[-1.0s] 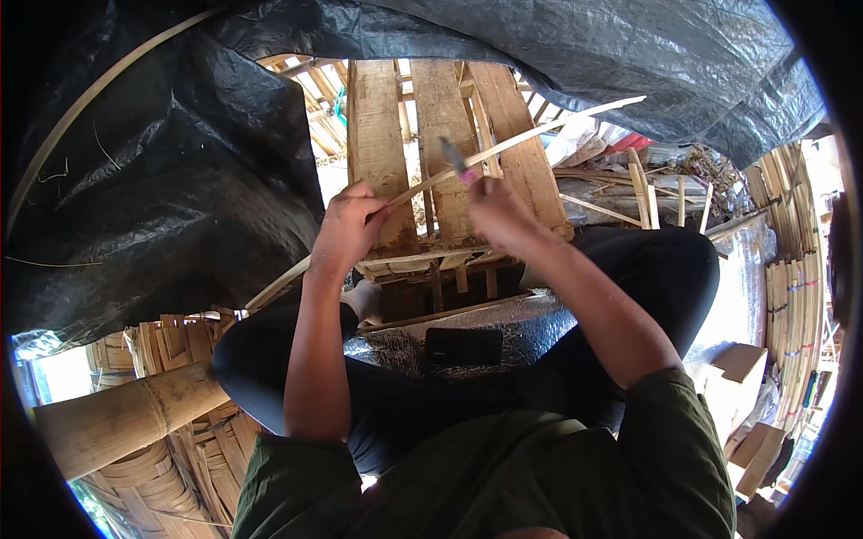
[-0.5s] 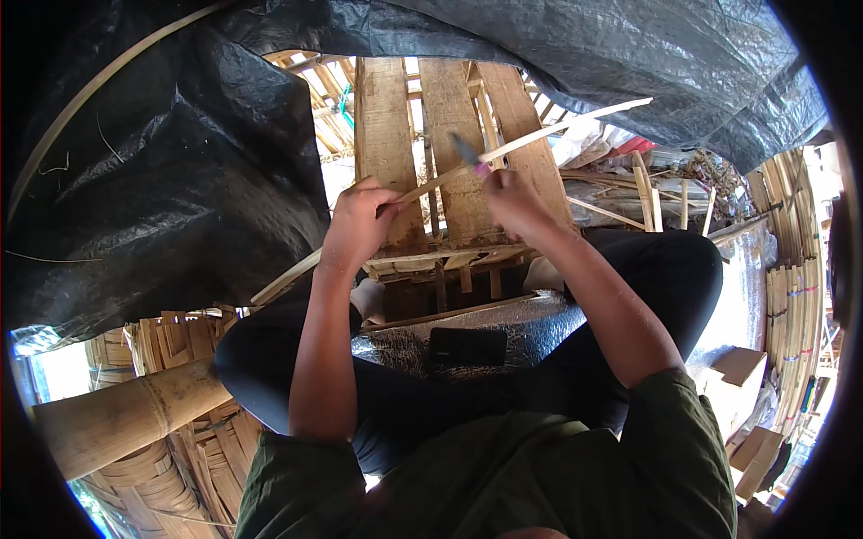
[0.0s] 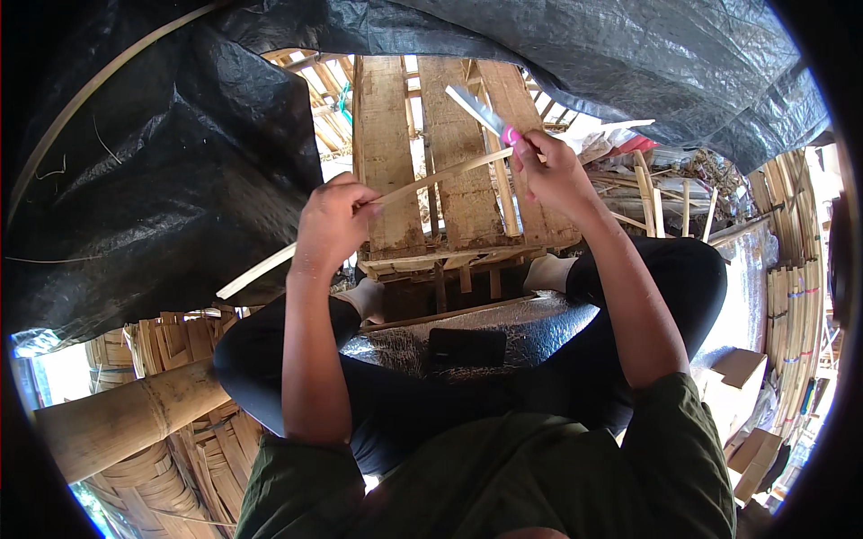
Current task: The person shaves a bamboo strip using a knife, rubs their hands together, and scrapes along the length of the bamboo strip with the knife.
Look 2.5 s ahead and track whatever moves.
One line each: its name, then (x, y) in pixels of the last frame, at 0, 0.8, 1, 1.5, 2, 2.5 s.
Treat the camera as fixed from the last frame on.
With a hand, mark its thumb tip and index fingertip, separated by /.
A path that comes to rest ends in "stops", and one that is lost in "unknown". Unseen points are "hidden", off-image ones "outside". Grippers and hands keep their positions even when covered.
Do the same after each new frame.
knife with pink handle: (496, 125) (471, 156) (490, 139) (573, 142) (584, 138) (584, 138)
left hand: (376, 207)/(372, 199) (416, 206)/(412, 188) (413, 192)/(411, 185) (420, 191)/(409, 184) stops
right hand: (519, 144)/(515, 150) (497, 165)/(502, 165) (519, 153)/(518, 153) (576, 150)/(574, 178) (582, 140)/(582, 170) (575, 141)/(583, 164)

